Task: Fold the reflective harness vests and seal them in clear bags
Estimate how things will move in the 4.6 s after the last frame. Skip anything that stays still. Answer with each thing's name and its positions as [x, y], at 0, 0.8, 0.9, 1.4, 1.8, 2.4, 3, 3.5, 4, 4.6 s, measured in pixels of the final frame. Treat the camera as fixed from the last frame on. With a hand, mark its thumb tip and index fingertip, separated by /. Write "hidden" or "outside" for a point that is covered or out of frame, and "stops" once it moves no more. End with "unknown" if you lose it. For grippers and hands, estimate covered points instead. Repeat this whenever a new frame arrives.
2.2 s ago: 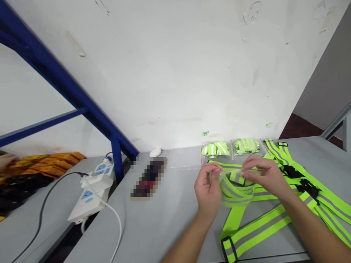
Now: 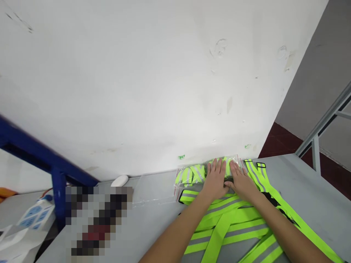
neon reflective harness vest: [241, 226] [241, 226] [241, 226] [241, 226] [249, 228] [251, 229] [252, 224] [252, 223] [256, 225] [258, 226]
left hand: [228, 183]/[226, 162] [236, 202]/[238, 183] [255, 222]/[255, 200] [264, 202]/[273, 191] [264, 197]/[270, 190] [261, 195]/[271, 190] [263, 196]/[271, 195] [266, 199]/[272, 197] [273, 204]/[277, 205] [275, 210]/[284, 209]
right hand: [225, 179]/[229, 163] [241, 192]/[245, 170] [260, 213]/[260, 190] [305, 243]/[304, 229] [287, 223]/[289, 216] [285, 210]/[283, 212] [283, 206]/[281, 208] [288, 207]/[287, 209] [289, 207]/[287, 210] [293, 207]/[290, 207]

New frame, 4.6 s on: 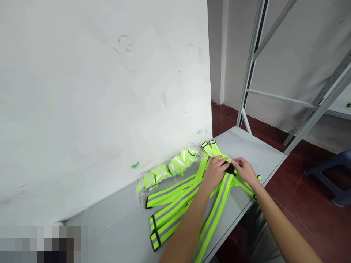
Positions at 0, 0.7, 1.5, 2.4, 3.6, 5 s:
neon reflective harness vest: [224, 187] [219, 188] [225, 182] [223, 195] [211, 187] [198, 192]
left hand: [225, 169]/[230, 166] [210, 143]/[208, 141] [222, 135]/[218, 138] [245, 179]/[245, 173] [243, 185]/[242, 177] [141, 229]/[149, 214]
right hand: [232, 161]/[233, 163] [254, 177]/[258, 176] [266, 173]/[268, 173] [249, 159]/[249, 158] [225, 155]/[231, 153] [214, 163]/[221, 157]

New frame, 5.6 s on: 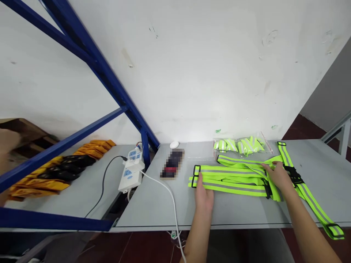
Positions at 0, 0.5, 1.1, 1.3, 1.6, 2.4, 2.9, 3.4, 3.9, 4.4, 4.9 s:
neon reflective harness vest: [237, 180] [235, 182] [239, 184] [238, 188] [236, 189] [228, 188] [216, 182] [210, 179] [208, 168] [217, 157] [217, 163]
left hand: [201, 173]/[205, 168] [195, 169]/[199, 164] [260, 230]/[253, 200] [254, 223]/[256, 207] [236, 204]/[234, 195] [232, 211]/[233, 197] [215, 185]/[211, 180] [205, 177]/[208, 172] [210, 172]/[206, 167] [218, 159]/[218, 156] [200, 170]/[229, 166]
right hand: [264, 163]/[273, 163] [266, 176]/[268, 172] [255, 189]/[257, 181] [253, 189]/[251, 183] [242, 197]/[243, 179] [238, 199]/[233, 187] [224, 195]/[219, 178] [219, 179]/[212, 171] [209, 176]/[215, 169] [215, 158]/[224, 158] [217, 168]/[228, 162]

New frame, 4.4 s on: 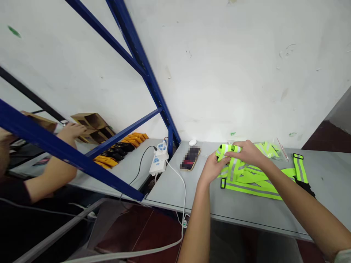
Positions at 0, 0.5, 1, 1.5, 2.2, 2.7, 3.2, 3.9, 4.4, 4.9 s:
neon reflective harness vest: [228, 153] [228, 158] [233, 183] [229, 182] [244, 186] [254, 171] [235, 191] [210, 184] [218, 182] [228, 167]
left hand: [229, 155]/[229, 153] [213, 161]/[239, 162] [226, 164]/[243, 173] [222, 165]/[234, 164] [242, 175]/[248, 175] [252, 164]/[257, 160] [236, 172]/[241, 176] [208, 179]/[221, 175] [214, 170]/[222, 163] [225, 169]/[226, 163]
right hand: [227, 153]/[235, 155] [228, 161]/[238, 158] [231, 188]/[244, 186] [230, 179]/[231, 176] [250, 193]/[255, 193] [260, 177]/[259, 171] [242, 195]/[236, 188] [212, 186]/[215, 177] [220, 176]/[211, 163] [235, 160]/[224, 160]

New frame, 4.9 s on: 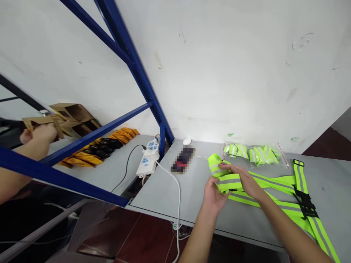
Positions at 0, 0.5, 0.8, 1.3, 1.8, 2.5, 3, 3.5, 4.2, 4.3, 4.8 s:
neon reflective harness vest: [224, 177] [219, 176] [218, 176] [221, 178] [223, 179] [225, 178] [228, 182] [241, 173] [257, 180] [259, 180] [282, 189]
clear zip bag: [210, 150] [210, 150] [210, 150] [210, 150] [210, 150] [210, 150] [210, 150] [210, 150] [210, 150] [207, 150] [242, 177]
left hand: [221, 178]/[222, 171] [220, 172]/[221, 168] [221, 171]/[221, 168] [225, 180]/[227, 171] [225, 179]/[228, 171] [227, 179]/[230, 170] [224, 178]/[223, 171] unknown
right hand: [233, 170]/[220, 169] [229, 176]/[228, 165] [226, 186]/[230, 172] [232, 173]/[230, 174] [233, 168]/[234, 170] [229, 175]/[229, 176] [233, 179]/[232, 177] [243, 174]/[242, 172] [258, 176]/[260, 183] [258, 176]/[261, 185] [289, 192]/[277, 189]

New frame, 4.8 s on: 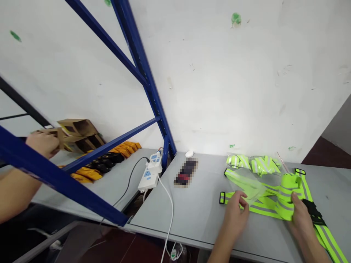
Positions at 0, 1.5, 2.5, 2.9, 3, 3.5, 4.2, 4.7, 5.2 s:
neon reflective harness vest: [288, 196] [263, 224] [258, 215] [251, 207] [250, 207] [246, 209] [239, 202] [246, 207] [248, 204]
clear zip bag: [248, 186] [241, 185] [245, 191] [247, 191] [247, 191] [244, 193] [235, 189] [245, 199] [249, 200]
left hand: [246, 205]/[248, 200] [242, 213]/[250, 214] [257, 213]/[253, 200] [254, 209]/[255, 201] [253, 209]/[254, 201] [245, 205]/[250, 202] [241, 202]/[245, 196] [250, 214]/[254, 206] [260, 223]/[258, 210]
right hand: [295, 198]/[284, 197] [259, 217]/[257, 213] [258, 212]/[256, 212] [258, 203]/[260, 193] [258, 203]/[262, 192] [264, 210]/[259, 207] [253, 223]/[255, 211] [255, 224]/[257, 213] [267, 219]/[266, 217]

